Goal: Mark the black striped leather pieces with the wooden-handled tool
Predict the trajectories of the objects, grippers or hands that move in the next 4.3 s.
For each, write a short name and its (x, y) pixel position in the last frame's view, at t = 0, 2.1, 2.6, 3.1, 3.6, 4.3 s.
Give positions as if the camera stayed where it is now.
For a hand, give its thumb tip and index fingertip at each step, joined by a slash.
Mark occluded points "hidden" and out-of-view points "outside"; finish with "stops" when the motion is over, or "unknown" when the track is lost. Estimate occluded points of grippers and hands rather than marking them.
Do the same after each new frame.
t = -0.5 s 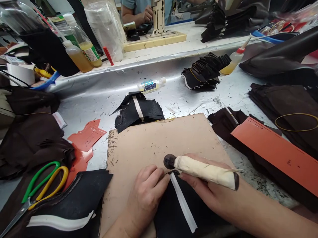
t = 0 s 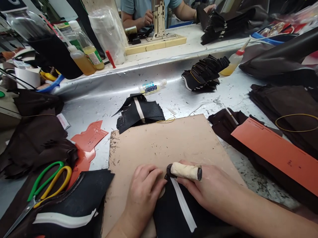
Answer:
wooden-handled tool wrapped in cream tape: (184, 171) (217, 148) (214, 147) (212, 145) (200, 156) (188, 154)
black leather piece with white stripe: (183, 206) (95, 184) stops
black leather piece with white stripe: (139, 107) (139, 107) (124, 88) (149, 131) (180, 185) (177, 185)
left hand: (163, 176)/(165, 173) (43, 169)/(34, 165) (114, 84)/(115, 84) unknown
right hand: (181, 175)/(179, 179) (204, 153)/(199, 147) (201, 149)/(195, 142) (205, 147)/(197, 144) (195, 160)/(187, 162) (184, 157)/(181, 162)

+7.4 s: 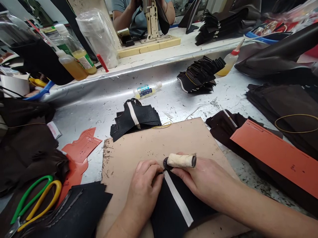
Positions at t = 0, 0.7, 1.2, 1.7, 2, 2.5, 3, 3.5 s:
wooden-handled tool wrapped in cream tape: (180, 161) (181, 161) (181, 161) (192, 162) (186, 165) (177, 168) (190, 171) (178, 171)
left hand: (159, 172)/(163, 173) (161, 173)/(162, 164) (159, 180)/(166, 172) (160, 179)/(167, 174) (161, 178)/(166, 173) (158, 181)/(165, 177) (159, 183)/(165, 180) (157, 182)/(164, 178)
right hand: (175, 167)/(172, 170) (175, 166)/(172, 169) (175, 166)/(171, 169) (176, 167)/(170, 166) (175, 169)/(170, 171) (174, 172)/(171, 176) (176, 173)/(170, 174) (175, 174)/(173, 178)

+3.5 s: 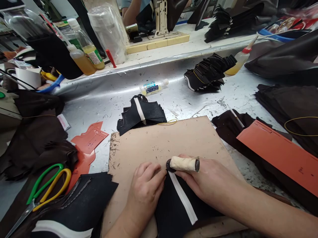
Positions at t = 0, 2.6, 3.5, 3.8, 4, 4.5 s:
wooden-handled tool wrapped in cream tape: (183, 165) hidden (194, 163) (193, 165) (191, 167) (195, 170)
black leather piece with white stripe: (183, 201) (85, 203) stops
black leather piece with white stripe: (141, 111) (194, 199) (185, 198) (184, 202) (183, 203) (185, 206)
left hand: (162, 174)/(169, 171) (173, 162)/(173, 162) (170, 167)/(174, 168) (170, 172)/(176, 173) (170, 171)/(176, 172) (171, 179)/(178, 174)

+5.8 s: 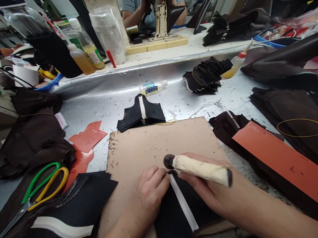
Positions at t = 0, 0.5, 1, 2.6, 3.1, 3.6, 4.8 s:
wooden-handled tool wrapped in cream tape: (198, 169) (185, 171) (186, 170) (222, 142) hidden hidden (208, 143)
black leather piece with white stripe: (184, 204) (185, 207) (185, 206) (185, 204) (96, 218) (103, 196) (103, 196)
black leather piece with white stripe: (142, 110) (142, 110) (142, 110) (142, 110) (142, 110) (142, 110) (133, 116)
left hand: (167, 181)/(172, 180) (166, 179)/(170, 176) (164, 180)/(169, 179) (164, 181)/(160, 179) (29, 237)/(37, 221) (128, 101)/(128, 96) (124, 112)/(136, 110)
right hand: (182, 171)/(177, 173) (181, 173)/(175, 174) (181, 173)/(179, 175) (198, 150)/(193, 146) unknown

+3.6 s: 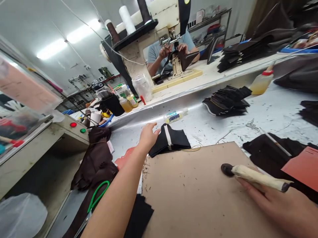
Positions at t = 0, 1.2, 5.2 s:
black leather piece with white stripe: (169, 138) (166, 148) hidden
left hand: (159, 130)/(158, 126) (159, 143)/(167, 141) unknown

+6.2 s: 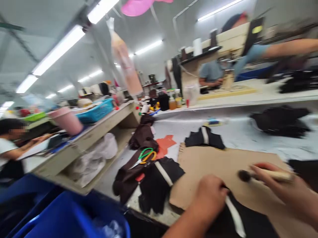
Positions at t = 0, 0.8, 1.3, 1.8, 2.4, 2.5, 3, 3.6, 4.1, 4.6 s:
wooden-handled tool wrapped in cream tape: (266, 175) (250, 176) (249, 175) (236, 169) (235, 170) (237, 170) (235, 168) (235, 170) (245, 160) (230, 173)
black leather piece with white stripe: (238, 218) (233, 203) (236, 199) (235, 198) (236, 201) (237, 200) (237, 198) (237, 199) (237, 198) (234, 203)
left hand: (230, 193)/(233, 191) (221, 181)/(221, 180) (220, 179)/(226, 180) (221, 180)/(230, 178) (220, 179)/(222, 177) (220, 179)/(225, 180) (221, 179)/(226, 180) (218, 181)/(223, 180) (217, 181)/(224, 180) (214, 179)/(215, 176)
right hand: (249, 162)/(251, 168) (235, 169)/(238, 175) (234, 169)/(238, 176) (226, 165)/(231, 171) (225, 164)/(230, 171) (225, 164)/(231, 171) (224, 164)/(228, 169) (224, 166)/(230, 172) (221, 154)/(224, 159) (219, 168)/(225, 174)

